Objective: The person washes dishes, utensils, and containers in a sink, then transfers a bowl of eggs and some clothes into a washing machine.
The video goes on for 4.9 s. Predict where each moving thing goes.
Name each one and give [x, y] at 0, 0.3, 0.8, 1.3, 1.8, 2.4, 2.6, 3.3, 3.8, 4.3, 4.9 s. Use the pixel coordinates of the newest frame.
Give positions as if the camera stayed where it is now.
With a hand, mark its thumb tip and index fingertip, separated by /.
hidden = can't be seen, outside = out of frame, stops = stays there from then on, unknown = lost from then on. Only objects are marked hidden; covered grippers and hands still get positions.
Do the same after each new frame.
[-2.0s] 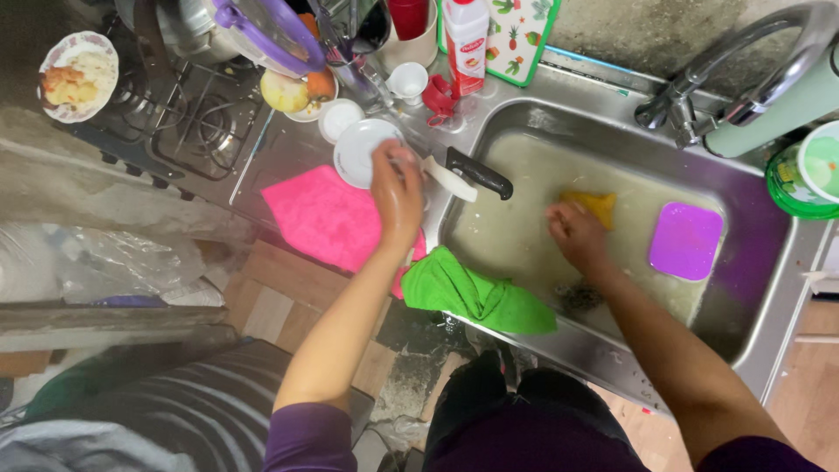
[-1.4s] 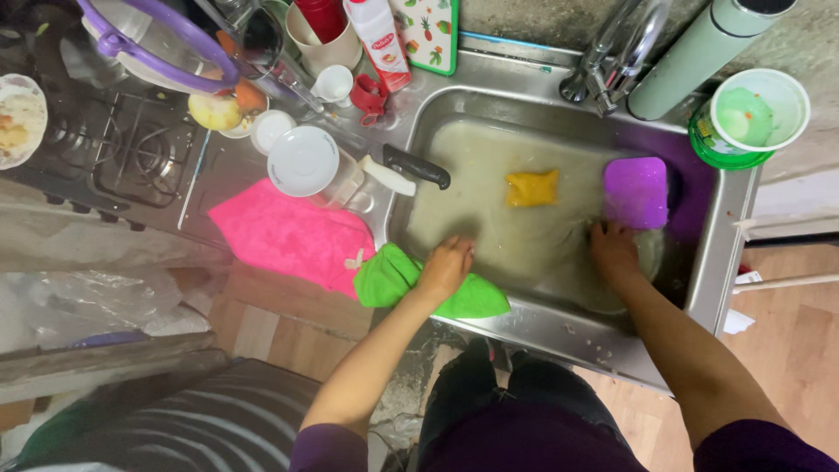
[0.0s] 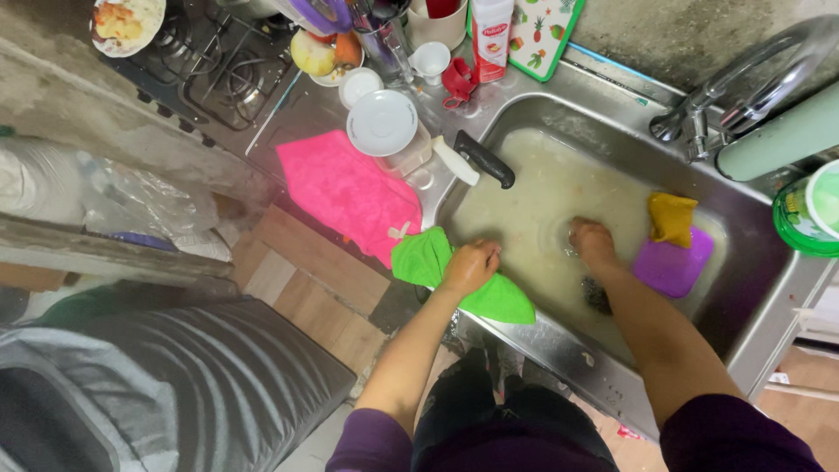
round sink drain strainer: [570, 239] [546, 236] [504, 227] [486, 209] [482, 211] [482, 215] [482, 213] [489, 215] [491, 222] stops
left hand: [494, 256]/[497, 251] [502, 250]/[499, 244] [490, 236]/[482, 218] [472, 216]/[465, 204] [468, 221]/[465, 202] [469, 224]/[464, 205] [468, 223]/[464, 205] [473, 222]/[470, 203] [476, 226]/[471, 212] stops
right hand: [573, 237]/[571, 228] [544, 241]/[551, 233] [550, 220]/[550, 209] [571, 223]/[573, 222] [519, 256]/[514, 244] [564, 242]/[568, 234] [566, 239]/[568, 238] [565, 240]/[566, 238] [553, 229]/[551, 227] [557, 217]/[558, 211] [563, 241]/[560, 238]

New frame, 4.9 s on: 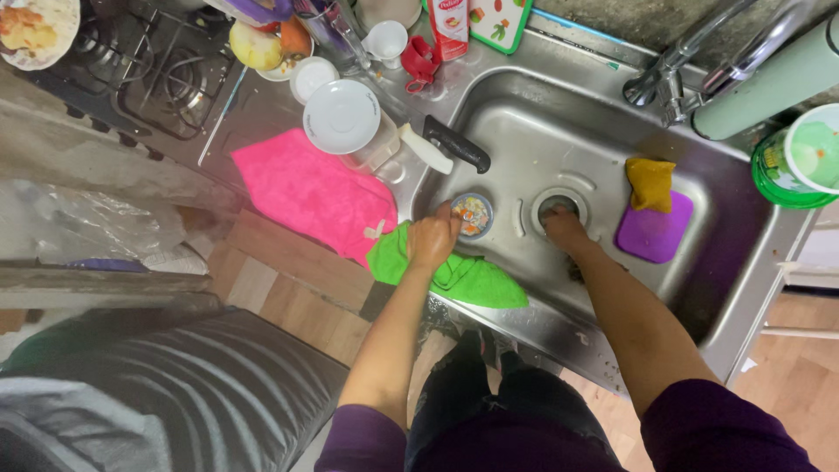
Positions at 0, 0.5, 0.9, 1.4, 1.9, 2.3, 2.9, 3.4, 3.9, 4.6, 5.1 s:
yellow sponge: [650, 184] [650, 184] [650, 184] [650, 184] [650, 184] [650, 184] [650, 184] [647, 173] [633, 198] [564, 218] [593, 236]
round sink drain strainer: [471, 215] [484, 213] [639, 252] outside outside outside [654, 256] [598, 192] [598, 192] [568, 210] [573, 218]
left hand: [455, 218]/[450, 204] [465, 211]/[460, 212] [588, 247]/[595, 245] [658, 271]/[652, 258] [621, 270]/[619, 265] [618, 272]/[617, 266] [554, 274]/[549, 266] [564, 275]/[555, 278] stops
right hand: [544, 220]/[541, 217] [580, 252]/[587, 226] [595, 278]/[625, 221] outside [822, 389]/outside [816, 395]/outside [608, 268]/[631, 230] [619, 206]/[632, 180] [626, 203]/[645, 188] [568, 206]/[571, 188] [632, 212]/[656, 189]

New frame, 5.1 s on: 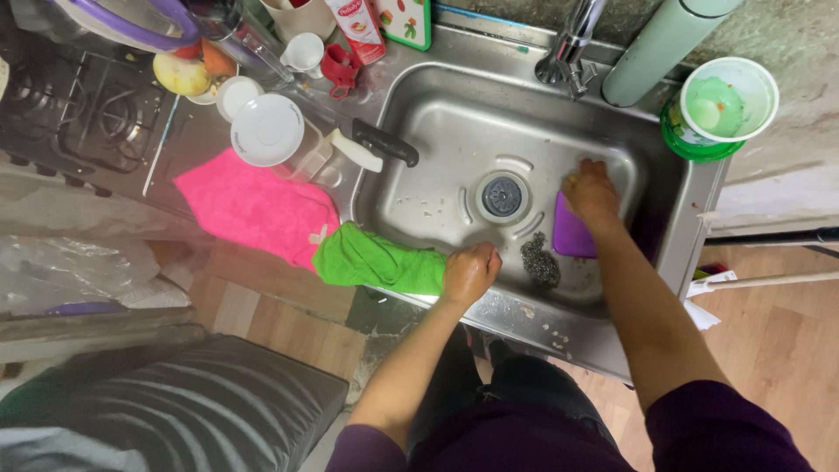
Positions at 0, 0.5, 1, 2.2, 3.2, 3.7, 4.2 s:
purple plastic lid: [572, 228] [561, 253] [528, 260] [513, 201] [506, 205] [498, 217] [506, 212]
yellow sponge: [537, 214] [568, 229] [556, 245] hidden [520, 179] [508, 176] [494, 173]
left hand: [496, 253]/[490, 257] [497, 257]/[491, 260] [500, 253]/[496, 250] [492, 227]/[486, 207] [481, 193]/[487, 196] [477, 200]/[483, 206] [473, 193]/[479, 193]
right hand: [564, 184]/[583, 160] [565, 252]/[570, 209] [544, 256]/[548, 232] [658, 113]/[693, 97] [506, 197]/[508, 176] [489, 189]/[496, 186] [480, 205]/[481, 172]

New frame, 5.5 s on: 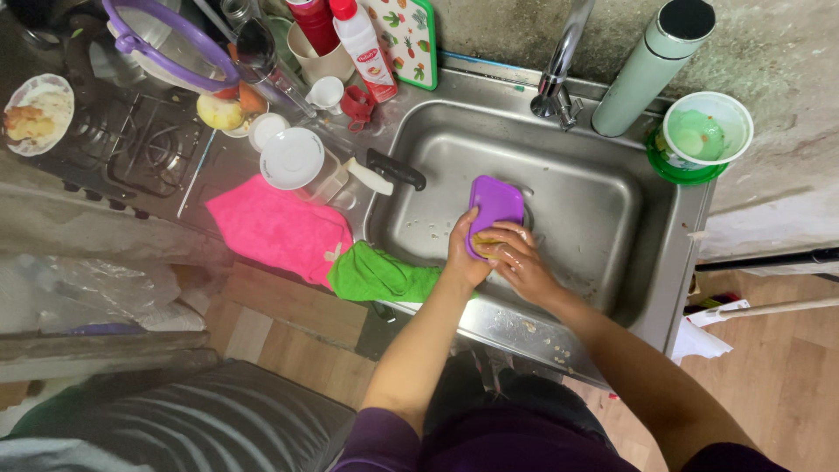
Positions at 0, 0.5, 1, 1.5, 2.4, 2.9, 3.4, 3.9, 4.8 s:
purple plastic lid: [496, 216] [484, 217] [514, 213] [518, 202] [522, 191] [545, 184] [543, 211] [541, 169] [343, 145]
yellow sponge: [486, 244] [528, 239] [568, 234] stops
left hand: [473, 209]/[497, 211] [463, 217]/[485, 210] [491, 221]/[500, 186] [499, 203]/[501, 187] [477, 165]/[510, 160] [489, 163]/[513, 158] [528, 155]/[524, 155] [531, 166]/[531, 171] [323, 170]/[319, 156]
right hand: [488, 263]/[480, 250] [491, 269]/[475, 259] [556, 121]/[575, 93] [538, 120]/[545, 100] [501, 142]/[508, 152] [498, 168]/[511, 124] [523, 150]/[533, 154] [557, 115]/[561, 97] [532, 194]/[527, 187]

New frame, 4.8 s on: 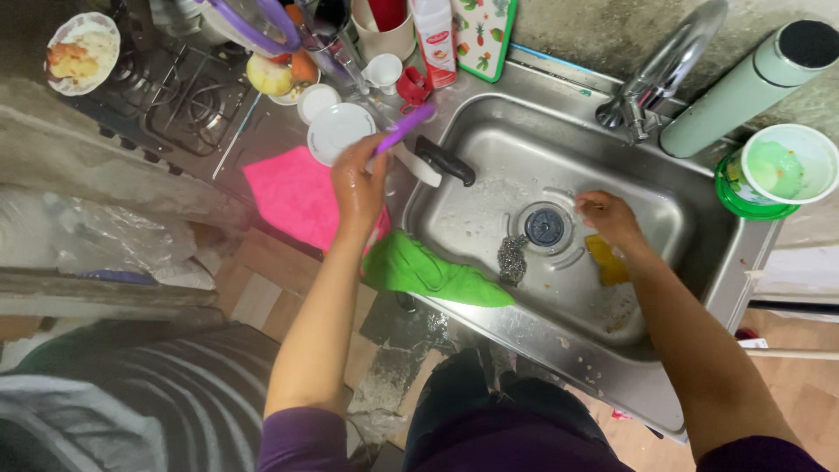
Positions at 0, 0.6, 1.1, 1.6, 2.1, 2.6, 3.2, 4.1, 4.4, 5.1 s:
purple plastic lid: [402, 130] [344, 130] stops
yellow sponge: [607, 260] [607, 260] [607, 260] [607, 260] [607, 260] [607, 260] [607, 260] [607, 277] [609, 261] [506, 269]
steel wool scourer: [511, 260] [511, 260] [511, 260] [511, 260] [511, 260] [511, 260] [511, 260] [627, 250] [624, 233] hidden
left hand: [385, 154]/[384, 140] [360, 174]/[363, 153] [391, 202]/[394, 184] [410, 218]/[413, 188] [402, 212]/[404, 186] [402, 211]/[404, 188] [408, 214]/[410, 193] [463, 253]/[462, 238] [462, 255]/[460, 247] [456, 257]/[453, 253]
right hand: [584, 206]/[579, 198] [545, 238]/[538, 232] [545, 230]/[539, 226] [413, 127]/[407, 121] [388, 112]/[386, 110] [386, 109]/[384, 107] [537, 199]/[529, 197] [599, 276]/[613, 251] [609, 258]/[606, 237] [504, 276]/[514, 250]

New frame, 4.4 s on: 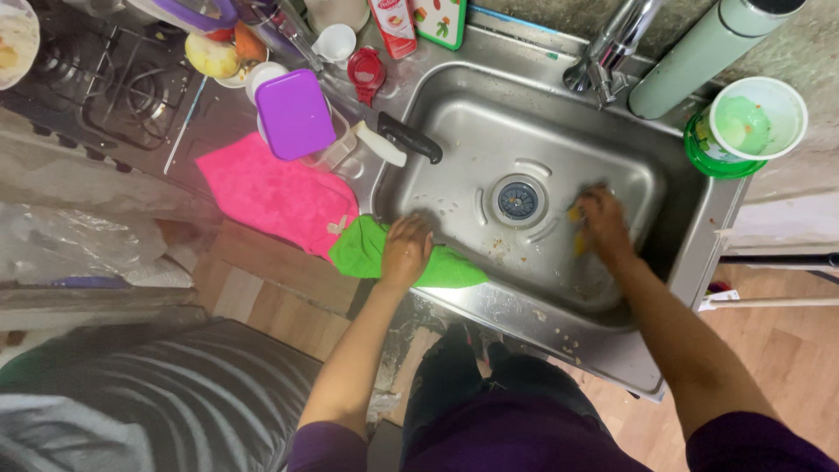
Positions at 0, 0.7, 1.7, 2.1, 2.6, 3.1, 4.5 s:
yellow sponge: [579, 227] [479, 243] hidden hidden [543, 159] [452, 220] [594, 225]
steel wool scourer: [594, 197] hidden hidden [482, 251] [552, 142] [445, 201] [582, 195]
right hand: [580, 224]/[576, 203] [478, 251]/[487, 224] [425, 211]/[413, 211] [504, 263]/[497, 267] [542, 156]/[539, 144] [457, 222]/[446, 223] [515, 261]/[497, 252]

